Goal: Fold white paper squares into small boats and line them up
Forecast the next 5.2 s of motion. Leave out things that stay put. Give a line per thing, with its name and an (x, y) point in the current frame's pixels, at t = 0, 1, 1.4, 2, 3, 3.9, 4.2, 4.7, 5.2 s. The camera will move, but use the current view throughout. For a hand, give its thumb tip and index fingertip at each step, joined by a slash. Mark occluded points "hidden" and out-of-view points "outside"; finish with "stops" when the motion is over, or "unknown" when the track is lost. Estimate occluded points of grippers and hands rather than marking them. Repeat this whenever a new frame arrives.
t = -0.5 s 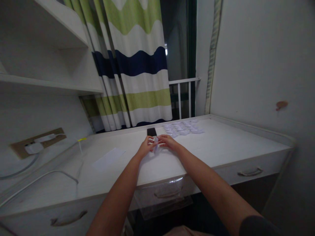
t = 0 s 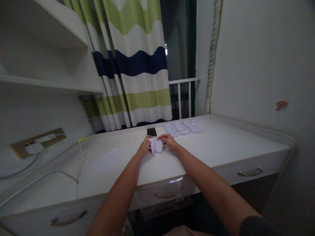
left hand: (151, 142)/(153, 138) (152, 141)/(152, 142) (151, 140)/(152, 141) (152, 141)/(153, 141) (151, 140)/(151, 140) (152, 137)/(151, 136) (157, 142)/(155, 139) (157, 144)/(156, 140) (158, 146)/(157, 142)
right hand: (159, 139)/(157, 139) (156, 143)/(155, 139) (156, 143)/(156, 141) (155, 144)/(156, 142) (158, 143)/(151, 140) (155, 143)/(155, 140) (156, 140)/(157, 138) stops

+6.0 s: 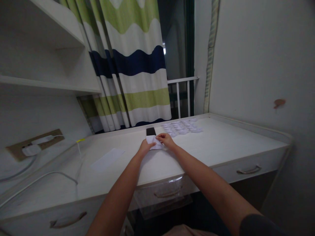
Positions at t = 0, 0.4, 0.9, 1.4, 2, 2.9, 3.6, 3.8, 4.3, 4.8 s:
left hand: (156, 144)/(155, 139) (155, 143)/(154, 139) (152, 141)/(151, 138) (152, 141)/(151, 138) (158, 143)/(157, 140) (154, 140)/(155, 136) (155, 139)/(157, 137) (155, 140)/(156, 136) (153, 136)/(157, 138) (158, 142)/(157, 146)

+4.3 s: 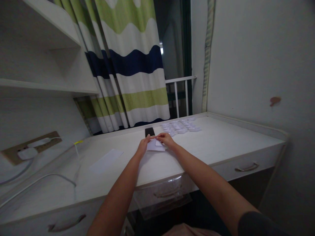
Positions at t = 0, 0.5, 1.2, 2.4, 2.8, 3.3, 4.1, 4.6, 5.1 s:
white folded paper: (156, 145) (157, 146) (157, 148) (157, 148) (158, 146) (158, 144) (158, 143) (159, 145) (151, 138)
left hand: (152, 136)/(156, 138) (157, 142)/(156, 146) (158, 145)/(156, 147) (158, 144)/(155, 148) (156, 142)/(157, 146) (156, 140)/(156, 146) (154, 138)/(156, 142) (157, 145)/(158, 143) (149, 139)/(149, 136)

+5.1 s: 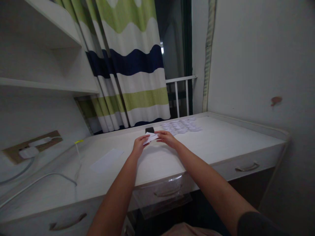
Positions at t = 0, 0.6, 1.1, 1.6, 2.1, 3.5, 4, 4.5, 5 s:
left hand: (149, 138)/(150, 136) (150, 139)/(152, 138) (152, 139)/(154, 138) (152, 137)/(153, 139) (153, 137)/(153, 133) (155, 140)/(155, 139) (155, 140)/(155, 139) (151, 139)/(151, 136) (149, 138)/(151, 133)
right hand: (157, 136)/(155, 133) (155, 142)/(153, 139) (156, 136)/(157, 139) (156, 136)/(158, 138) (157, 136)/(159, 135) (156, 138)/(156, 134) (155, 140)/(156, 135) (156, 138)/(157, 134) (160, 135)/(159, 132)

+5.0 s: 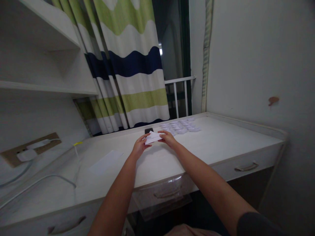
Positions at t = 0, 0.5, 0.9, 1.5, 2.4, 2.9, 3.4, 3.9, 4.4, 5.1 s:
white folded paper: (153, 138) (152, 139) (151, 138) (152, 139) (152, 139) (153, 139) (154, 142) (153, 144) (154, 145) (154, 142)
left hand: (148, 139)/(150, 134) (148, 139)/(149, 138) (151, 141)/(151, 137) (150, 141)/(150, 137) (150, 140)/(150, 137) (150, 140)/(150, 139) (152, 143)/(153, 142) (153, 141)/(154, 143) (153, 142)/(154, 144) (151, 139)/(152, 141)
right hand: (159, 136)/(158, 133) (158, 139)/(156, 137) (156, 140)/(155, 136) (156, 140)/(155, 136) (157, 138)/(155, 136) (157, 138)/(156, 137) (155, 140)/(155, 140) (155, 140)/(154, 140) (154, 142)/(154, 142) (155, 138)/(155, 138)

